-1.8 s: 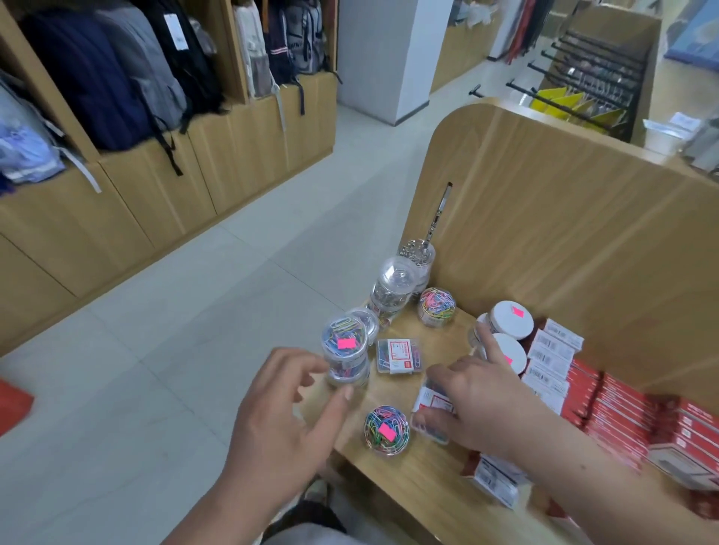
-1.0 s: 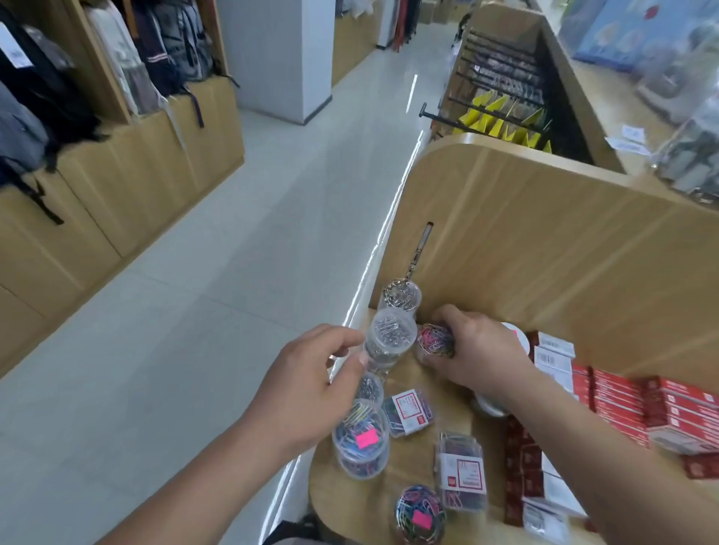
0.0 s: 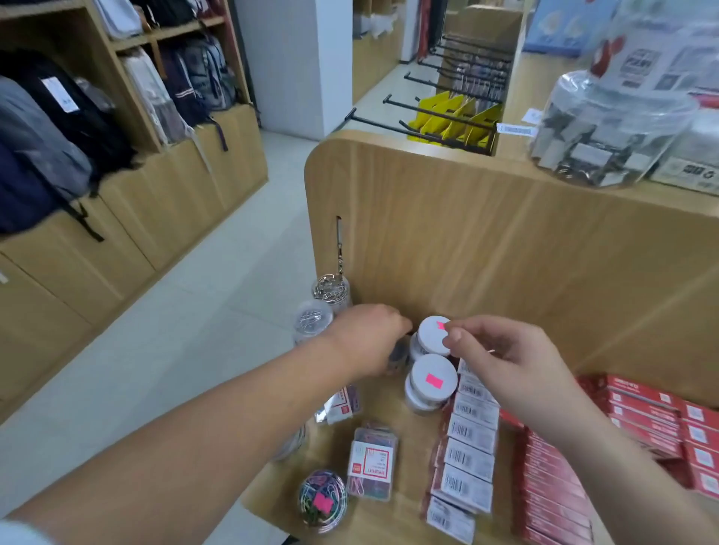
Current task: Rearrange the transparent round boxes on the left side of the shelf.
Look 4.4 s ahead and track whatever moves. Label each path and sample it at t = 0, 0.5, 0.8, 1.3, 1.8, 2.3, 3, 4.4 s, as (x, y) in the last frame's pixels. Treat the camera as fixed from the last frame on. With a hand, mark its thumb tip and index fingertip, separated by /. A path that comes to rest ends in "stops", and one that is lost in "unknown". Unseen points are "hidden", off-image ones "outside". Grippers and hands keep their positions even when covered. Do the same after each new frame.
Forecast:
round clear box of pastel paper clips: (398, 353) (381, 347) (386, 336) stops
round clear box of pastel clips with pink sticker: (257, 412) (257, 412) (257, 412) (257, 411) (336, 375) (386, 329) (392, 323) (392, 323)
round clear box of pastel clips with pink sticker: (269, 435) (269, 435) (269, 435) (269, 435) (269, 435) (269, 435) (271, 428) (377, 369)
round clear box of pastel paper clips: (272, 450) (272, 450) (272, 450) (272, 450) (272, 450) (272, 450) (272, 450) (277, 429)
left hand: (393, 358)/(398, 341) (285, 291)/(296, 280) (307, 346)/(302, 308) (260, 446)/(255, 386) (332, 403)/(323, 355) (264, 387)/(269, 377) (271, 466)/(265, 409) (274, 459)/(265, 417)
right hand: (452, 332)/(443, 340) (360, 366)/(384, 368) (364, 348)/(383, 341) (320, 385)/(313, 378) (329, 418)/(322, 360) (381, 352)/(392, 329) (306, 402)/(304, 387) (368, 387)/(384, 369)

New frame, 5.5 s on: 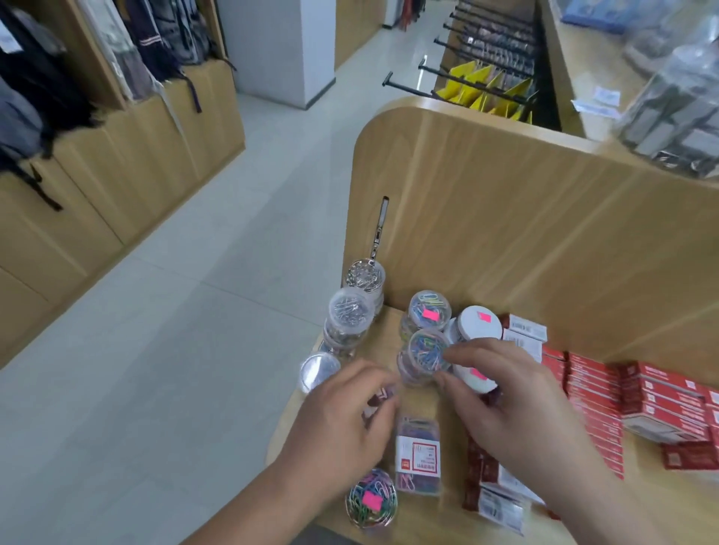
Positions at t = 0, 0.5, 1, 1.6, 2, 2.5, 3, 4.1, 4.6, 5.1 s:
round clear box of silver clips: (351, 309) (349, 311) (408, 300) (343, 440) (335, 451) (347, 446) stops
round clear box of pink and blue paper clips: (343, 334) (336, 333) (340, 326) (283, 446) (280, 437) (301, 430) stops
round clear box of shiny metal pins: (365, 276) (365, 276) (365, 276) (365, 276) (365, 276) (365, 276) (368, 281) (401, 335) (407, 294) (390, 288)
round clear box of silver pins: hidden hidden (366, 302) (366, 302) (366, 302) (366, 302) (366, 302) (366, 302) (385, 301) (382, 312)
left hand: (394, 398)/(400, 386) (327, 348)/(322, 304) (342, 346)/(337, 310) (284, 488)/(281, 434) (268, 464)/(275, 414) (289, 450)/(296, 414) (378, 311)/(366, 261) (332, 312)/(334, 291) (380, 314)/(378, 288) (315, 334)/(317, 331)
right hand: (440, 376)/(442, 364) (344, 338)/(356, 291) (379, 322)/(400, 280) (316, 477)/(332, 407) (310, 477)/(323, 432) (324, 431)/(339, 397) (385, 312)/(389, 310) (378, 347)/(410, 313) (384, 305)/(414, 275) (378, 304)/(411, 267)

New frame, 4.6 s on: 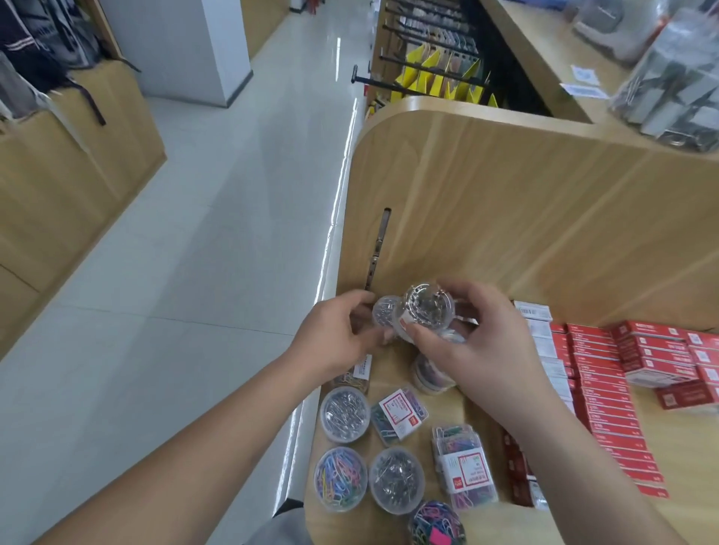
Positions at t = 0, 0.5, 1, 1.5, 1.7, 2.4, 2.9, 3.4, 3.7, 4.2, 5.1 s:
round clear box of pink and blue paper clips: (340, 478) (340, 478) (340, 478) (340, 478) (340, 478) (328, 470) (518, 468) (564, 453) (572, 428) (469, 414) (561, 439)
round clear box of shiny metal pins: (426, 308) (397, 301) stops
round clear box of silver paper clips: (345, 414) (345, 414) (339, 407) (400, 354) stops
small rectangular clip box with red and white label: (465, 470) (465, 470) (465, 470) (465, 470) (465, 470) (465, 470) (465, 470) (466, 468) (440, 438) (337, 419) (342, 430)
small rectangular clip box with label and handwritten tag: hidden hidden hidden hidden hidden hidden hidden hidden (460, 459) (460, 459) (475, 463)
left hand: (391, 329)/(379, 300) (327, 368)/(327, 363) (355, 437)/(346, 396) (421, 379)/(398, 338) (415, 386)/(397, 346) (338, 513)/(327, 434) (505, 506)/(492, 409) (497, 526)/(471, 431) (468, 484)/(441, 403) (365, 442)/(330, 403) (495, 496)/(481, 427)
right hand: (408, 326)/(432, 288) (390, 321)/(416, 275) (407, 353)/(400, 344) (439, 380)/(437, 378) (439, 386)/(438, 381) (439, 428)/(433, 421) (520, 496)/(523, 449) (575, 435)/(564, 420) (562, 463)/(565, 391) (456, 445)/(467, 380) (539, 462)/(546, 402)

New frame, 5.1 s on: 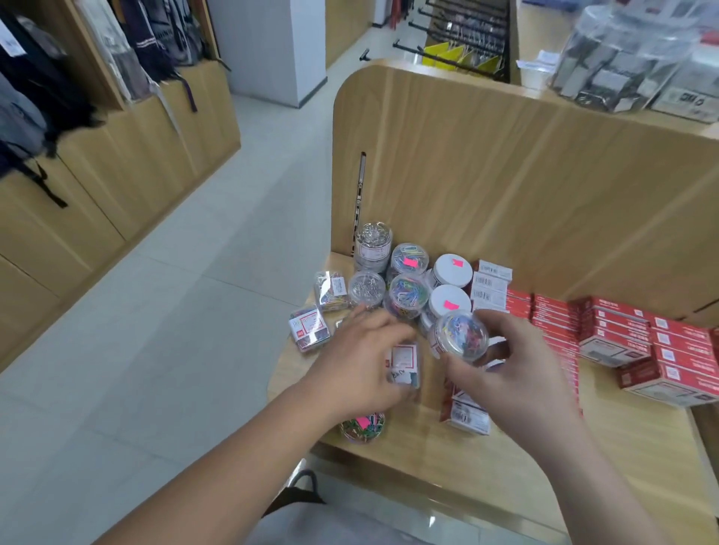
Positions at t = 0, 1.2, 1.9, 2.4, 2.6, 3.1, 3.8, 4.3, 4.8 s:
round clear box of pink and blue paper clips: (461, 337) (394, 347) stops
round clear box of bright multicolor clips with pink sticker: (363, 424) (361, 417) (407, 334) hidden hidden hidden (387, 324) stops
small rectangular clip box with label and handwritten tag: (402, 365) (293, 320) (293, 320) (294, 316) (295, 316) (303, 267) (355, 261) (353, 263) (347, 266)
small rectangular clear box of colored clips: (331, 290) (331, 290) (331, 290) (331, 290) (331, 290) (330, 286) (328, 281) (322, 272) (334, 255)
left hand: (411, 390)/(415, 341) (337, 418)/(334, 408) (344, 395)/(335, 362) (289, 329)/(281, 307) (298, 346)/(293, 307) (298, 300)/(297, 248) (337, 279)/(324, 283) (311, 289)/(325, 269) (332, 268)/(342, 244)
right hand: (444, 359)/(464, 319) (333, 451)/(371, 428) (385, 355)/(408, 322) (348, 322)/(352, 314) (320, 305)/(323, 298) (323, 270)/(327, 260) (358, 256)/(366, 242) (357, 259)/(364, 245) (350, 265)/(357, 247)

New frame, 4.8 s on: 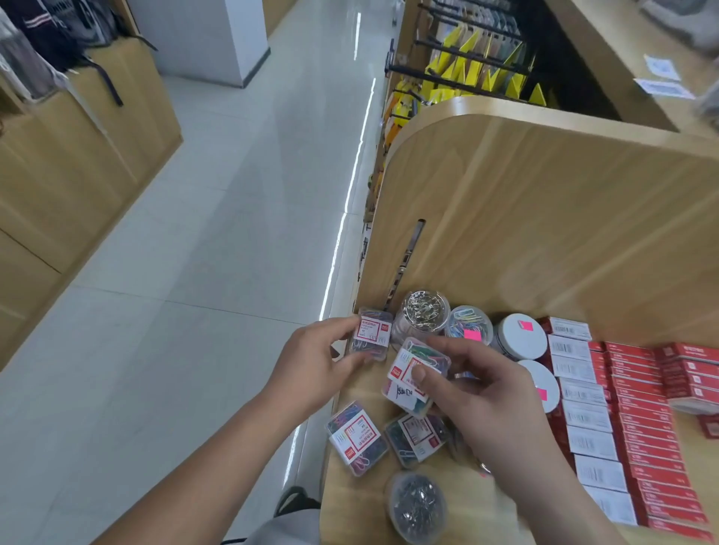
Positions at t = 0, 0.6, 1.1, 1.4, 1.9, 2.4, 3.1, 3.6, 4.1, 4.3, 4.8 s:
round clear box of shiny metal pins: (425, 311) (425, 311) (425, 311) (417, 313) (420, 314) (411, 324) (429, 311) stops
small rectangular clip box with red and white label: (356, 438) (356, 438) (356, 438) (356, 438) (356, 438) (356, 438) (356, 438) (362, 440) (352, 401) (354, 389) (364, 399)
small rectangular clip box with label and handwritten tag: (415, 375) (382, 351) (369, 334) (370, 329) stops
small rectangular clear box of colored clips: (372, 334) (368, 351) stops
left hand: (374, 352)/(381, 319) (349, 364)/(338, 333) (358, 307)/(345, 289) (350, 311)/(347, 305) (362, 356)/(363, 324) (430, 371)/(406, 289) (361, 425)/(351, 383) (375, 488)/(354, 394) (355, 427)/(338, 407) (372, 416)/(337, 398) (371, 416)/(354, 373)
right hand: (417, 372)/(422, 344) (382, 355)/(406, 340) (391, 365)/(398, 360) (408, 334)/(413, 302) (405, 332)/(428, 310) (451, 305)/(422, 336) (422, 325)/(446, 297) (410, 378)/(407, 373) (422, 420)/(419, 419) (459, 406)/(448, 394) (494, 492)/(506, 435)

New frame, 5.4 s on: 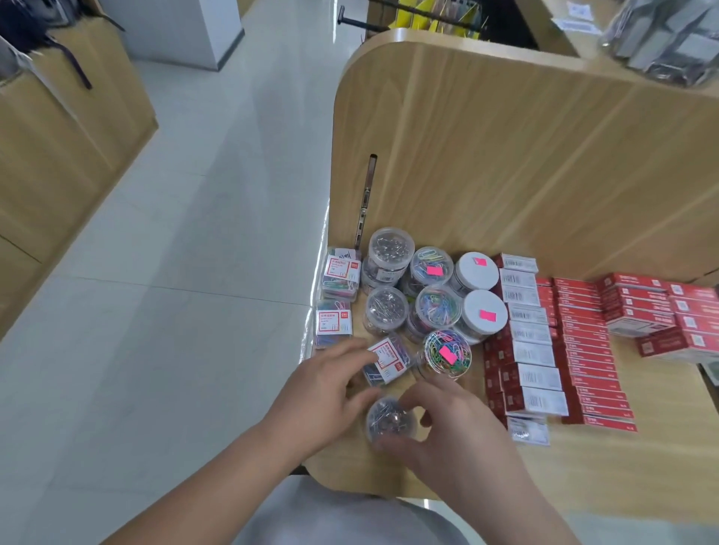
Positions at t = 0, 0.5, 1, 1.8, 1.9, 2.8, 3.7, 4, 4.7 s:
round clear box of silver clips: (390, 420) (389, 360) (396, 290) stops
small rectangular clip box with red and white label: (385, 361) (324, 334) (334, 324) (339, 316) (339, 315) (344, 318) (325, 300) (334, 296) (344, 316)
left hand: (384, 393)/(378, 359) (330, 364)/(319, 333) (339, 350)/(326, 314) (348, 348)/(328, 254) (351, 344)/(327, 257) (342, 350)/(326, 260) (315, 282)/(330, 257) (317, 286)/(331, 256) (417, 381)/(443, 361)
right hand: (370, 447)/(399, 416) (353, 376)/(391, 349) (373, 300)/(394, 280) (377, 322)/(395, 254) (379, 323)/(397, 257) (384, 321)/(402, 258) (302, 320)/(312, 308) (303, 318)/(310, 312) (443, 386)/(476, 353)

